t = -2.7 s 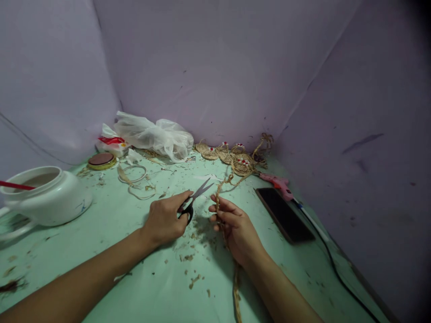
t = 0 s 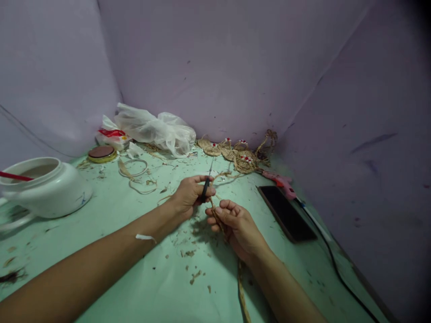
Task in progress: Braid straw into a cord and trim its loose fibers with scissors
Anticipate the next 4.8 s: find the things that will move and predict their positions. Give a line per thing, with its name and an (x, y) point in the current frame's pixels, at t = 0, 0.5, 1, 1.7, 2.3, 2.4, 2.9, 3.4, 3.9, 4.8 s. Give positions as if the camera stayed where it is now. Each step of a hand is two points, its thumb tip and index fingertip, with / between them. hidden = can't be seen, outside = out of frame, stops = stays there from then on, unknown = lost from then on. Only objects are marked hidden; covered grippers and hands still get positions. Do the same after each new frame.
black-handled scissors: hidden (198, 162) (200, 178) (203, 205) (194, 191) (192, 189) (196, 193) (200, 197) (203, 202) (198, 194)
braided straw cord: (220, 223) (210, 226) (227, 212) (225, 218) (222, 219) (221, 219) (229, 217) stops
right hand: (214, 209)/(218, 206) (206, 221)/(205, 214) (222, 203)/(219, 199) (217, 209)/(214, 205) (219, 211)/(217, 198) (218, 213)/(216, 198) (226, 197)/(218, 196) (224, 207)/(219, 194) (222, 209)/(221, 204) (224, 209)/(219, 199)

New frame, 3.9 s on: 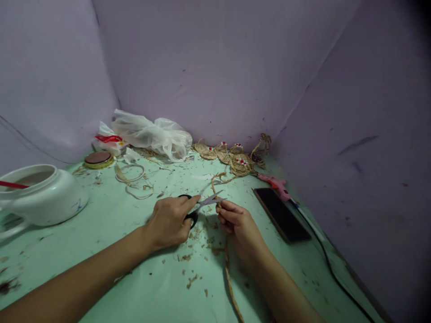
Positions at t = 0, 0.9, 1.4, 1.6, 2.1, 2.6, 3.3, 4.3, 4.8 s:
black-handled scissors: (199, 205) (194, 198) (192, 197) (195, 199) (200, 205) (199, 206) (189, 188) (202, 209) (198, 205)
left hand: (187, 217)/(200, 198) (184, 209)/(198, 198) (185, 208)/(194, 196) (187, 212)/(197, 196) (188, 219)/(203, 196) (181, 215)/(201, 199) (195, 203)/(193, 190) (202, 225)/(205, 211) (186, 215)/(202, 197)
right hand: (217, 212)/(216, 207) (219, 212)/(215, 202) (226, 201)/(220, 196) (223, 202)/(220, 198) (219, 209)/(213, 201) (219, 211)/(214, 208) (217, 207)/(216, 204) (220, 203)/(218, 196) (218, 205)/(216, 203)

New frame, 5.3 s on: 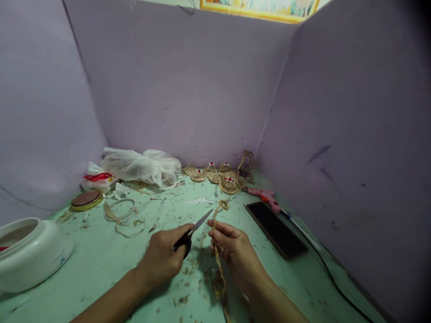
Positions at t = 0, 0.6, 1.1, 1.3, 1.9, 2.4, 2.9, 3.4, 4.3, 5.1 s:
black-handled scissors: (191, 232) (193, 233) (195, 236) (194, 232) (197, 241) (202, 248) (211, 251) (188, 223) (190, 231) (192, 235)
braided straw cord: (216, 247) (218, 244) (217, 255) (217, 250) (206, 235) (211, 249) (214, 257) (198, 265) (212, 248) (215, 250)
left hand: (182, 244)/(197, 228) (182, 248)/(194, 226) (181, 249)/(197, 227) (182, 245)/(196, 227) (212, 254)/(205, 236) (216, 263)/(206, 244) (215, 274)/(211, 253) (196, 228)/(194, 218) (184, 245)/(192, 226) (174, 248)/(194, 230)
right hand: (211, 231)/(209, 222) (210, 232)/(212, 223) (207, 237)/(208, 230) (209, 235)/(209, 226) (203, 236)/(200, 230) (213, 226)/(215, 217) (212, 231)/(218, 223) (192, 257)/(192, 249) (208, 238)/(204, 232) (207, 240)/(204, 236)

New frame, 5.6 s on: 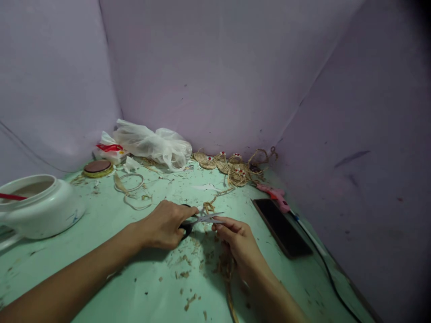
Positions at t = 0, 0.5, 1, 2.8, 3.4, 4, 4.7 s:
black-handled scissors: (197, 220) (198, 218) (198, 210) (166, 223) (187, 230) (179, 220) (182, 230)
braided straw cord: (220, 237) (221, 238) (205, 244) (176, 233) (190, 252) (205, 253) (223, 242)
left hand: (178, 229)/(195, 222) (180, 225)/(192, 226) (209, 227)/(204, 210) (176, 236)/(172, 220) (197, 248)/(192, 219) (184, 239)/(186, 217) (169, 246)/(182, 222)
right hand: (214, 227)/(209, 222) (214, 226)/(210, 224) (201, 238)/(206, 233) (203, 178)/(199, 181) (192, 244)/(188, 236) (201, 242)/(197, 226) (214, 224)/(217, 220)

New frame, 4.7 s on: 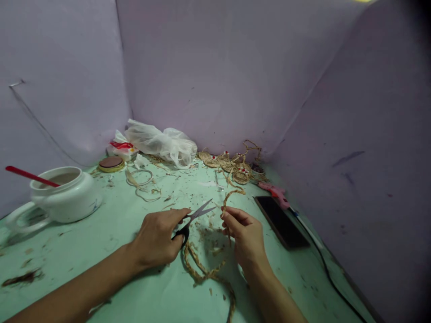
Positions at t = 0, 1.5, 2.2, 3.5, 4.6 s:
braided straw cord: (228, 229) (222, 230) (221, 230) (218, 225) (216, 229)
left hand: (178, 232)/(190, 212) (172, 226)/(188, 209) (171, 223)/(188, 208) (176, 227)/(190, 209) (174, 225)/(194, 209)
right hand: (220, 212)/(221, 210) (215, 218)/(216, 215) (215, 221)/(217, 216) (213, 217)/(208, 208) (211, 223)/(204, 221)

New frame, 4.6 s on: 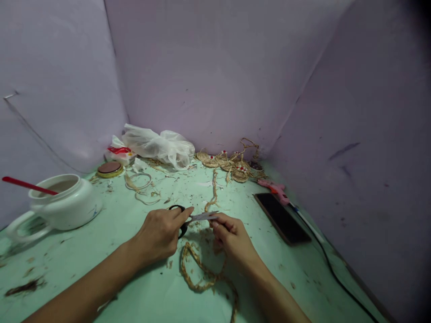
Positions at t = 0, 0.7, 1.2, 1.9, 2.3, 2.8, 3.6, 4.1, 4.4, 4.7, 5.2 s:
black-handled scissors: (190, 218) (198, 216) (206, 223) (196, 215) (196, 219) (194, 221) (193, 218) (195, 219) (189, 206) (186, 212) (197, 217)
braided straw cord: (215, 229) (206, 222) (210, 224) (221, 223) (217, 227) (216, 227) (217, 222) (214, 224) (216, 223) (217, 229) (203, 237)
left hand: (175, 227)/(193, 210) (212, 226)/(205, 213) (216, 234)/(205, 219) (183, 229)/(196, 209) (181, 230)/(198, 211) (176, 233)/(195, 224) (180, 229)/(196, 211) (180, 232)/(198, 216) (182, 219)/(192, 213) (201, 220)/(194, 210) (211, 231)/(200, 214)
right hand: (210, 223)/(204, 221) (202, 229)/(203, 221) (206, 223)/(210, 212) (214, 221)/(213, 206) (213, 228)/(209, 215) (213, 229)/(207, 219) (215, 225)/(211, 213) (210, 223)/(207, 218) (211, 219)/(211, 215) (214, 217)/(215, 214) (210, 221)/(210, 217)

